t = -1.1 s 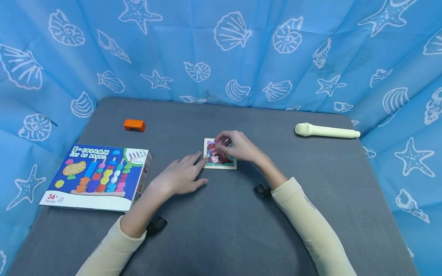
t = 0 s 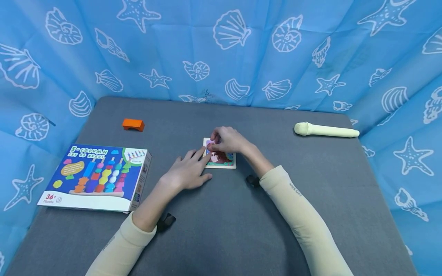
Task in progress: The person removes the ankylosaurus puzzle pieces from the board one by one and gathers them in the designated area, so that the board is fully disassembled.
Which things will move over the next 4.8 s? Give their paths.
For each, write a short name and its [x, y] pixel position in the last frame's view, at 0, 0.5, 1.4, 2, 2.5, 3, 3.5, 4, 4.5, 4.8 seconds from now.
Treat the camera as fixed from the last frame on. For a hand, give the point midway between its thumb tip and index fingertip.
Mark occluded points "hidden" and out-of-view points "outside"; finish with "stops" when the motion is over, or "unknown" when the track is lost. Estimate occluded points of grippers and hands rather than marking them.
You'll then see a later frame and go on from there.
purple and brown corner puzzle piece: [211, 143] [212, 142] [249, 141] [247, 142] hidden hidden hidden hidden hidden hidden
purple and brown edge puzzle piece: [220, 144] [220, 144] [220, 144] [220, 144] [220, 144] [220, 144] [219, 144] [220, 143] [227, 141] [246, 139]
right hand: [215, 145] [216, 142] [255, 138] [254, 138] [242, 139] [220, 144] [219, 146] [220, 143] [232, 140] [251, 137]

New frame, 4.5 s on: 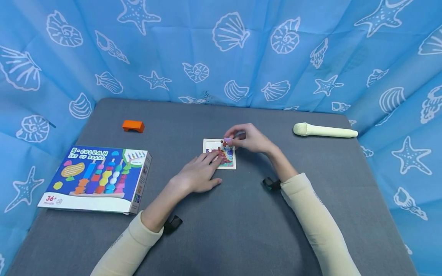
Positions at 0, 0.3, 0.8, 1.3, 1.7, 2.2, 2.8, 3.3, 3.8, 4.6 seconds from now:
purple and brown edge puzzle piece: [227, 142] [246, 140] [261, 143] [261, 143] hidden hidden hidden hidden hidden [261, 143]
purple and white corner puzzle piece: [228, 146] [228, 146] [228, 146] [228, 146] [228, 146] [228, 146] [227, 146] [227, 145] [241, 146] [274, 144]
right hand: [232, 140] [250, 138] [265, 141] [265, 139] [252, 139] [232, 144] [230, 149] [232, 144] [248, 142] [278, 141]

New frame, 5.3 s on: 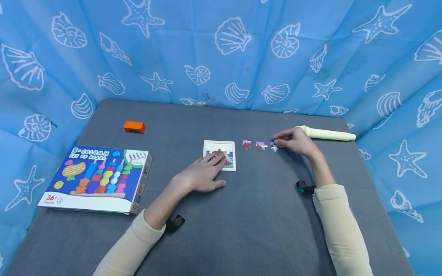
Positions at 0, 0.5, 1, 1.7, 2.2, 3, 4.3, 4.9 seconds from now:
blue dinosaur-face edge puzzle piece: hidden [212, 155] [212, 155] [211, 155] [211, 155] [242, 156] [246, 158] [247, 159]
right hand: [278, 140] [259, 144] [230, 148] [214, 153] [214, 152] [247, 153] [246, 152] [230, 150]

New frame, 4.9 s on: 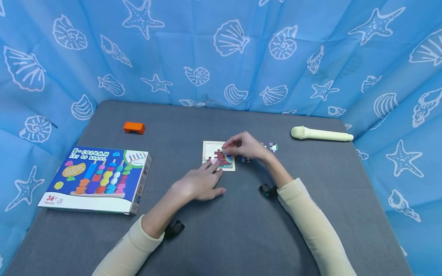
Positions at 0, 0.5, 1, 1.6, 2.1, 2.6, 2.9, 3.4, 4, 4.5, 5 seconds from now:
red-brown center puzzle piece: [220, 156] [219, 155] [219, 153] [240, 154] [260, 157] [261, 159] [261, 159] hidden hidden hidden hidden
right hand: [229, 150] [222, 153] [223, 151] [245, 150] [265, 154] [266, 156] [267, 155] [249, 154] [230, 154] stops

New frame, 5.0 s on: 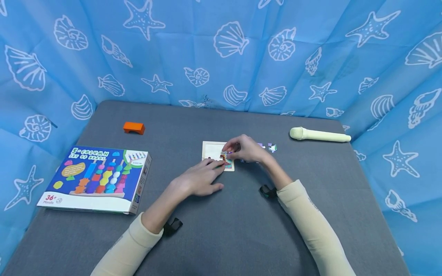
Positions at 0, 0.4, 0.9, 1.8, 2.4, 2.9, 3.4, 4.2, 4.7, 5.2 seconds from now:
blue and brown edge puzzle piece: [226, 154] [230, 156] [260, 157] [275, 161] stops
green and brown corner puzzle piece: hidden hidden hidden hidden hidden [209, 163] [209, 163] [209, 163] [215, 161] [238, 168]
right hand: [229, 155] [235, 154] [265, 155] [279, 158] [272, 156] [251, 154] [222, 156] [214, 159] [222, 155] [244, 162]

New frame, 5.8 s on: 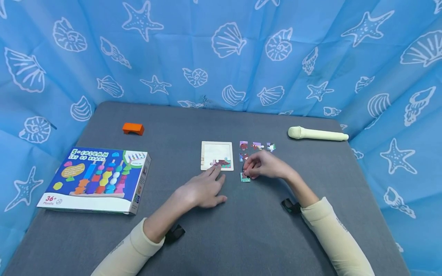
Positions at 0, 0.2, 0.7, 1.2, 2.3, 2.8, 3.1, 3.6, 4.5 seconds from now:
green and brown edge puzzle piece: [217, 163] [217, 163] [217, 163] [217, 163] [217, 163] [222, 161] [231, 163] [260, 174] [263, 177]
right hand: [250, 173] [250, 173] [246, 167] [231, 161] [220, 162] [226, 159] [241, 161] [265, 169] [266, 172]

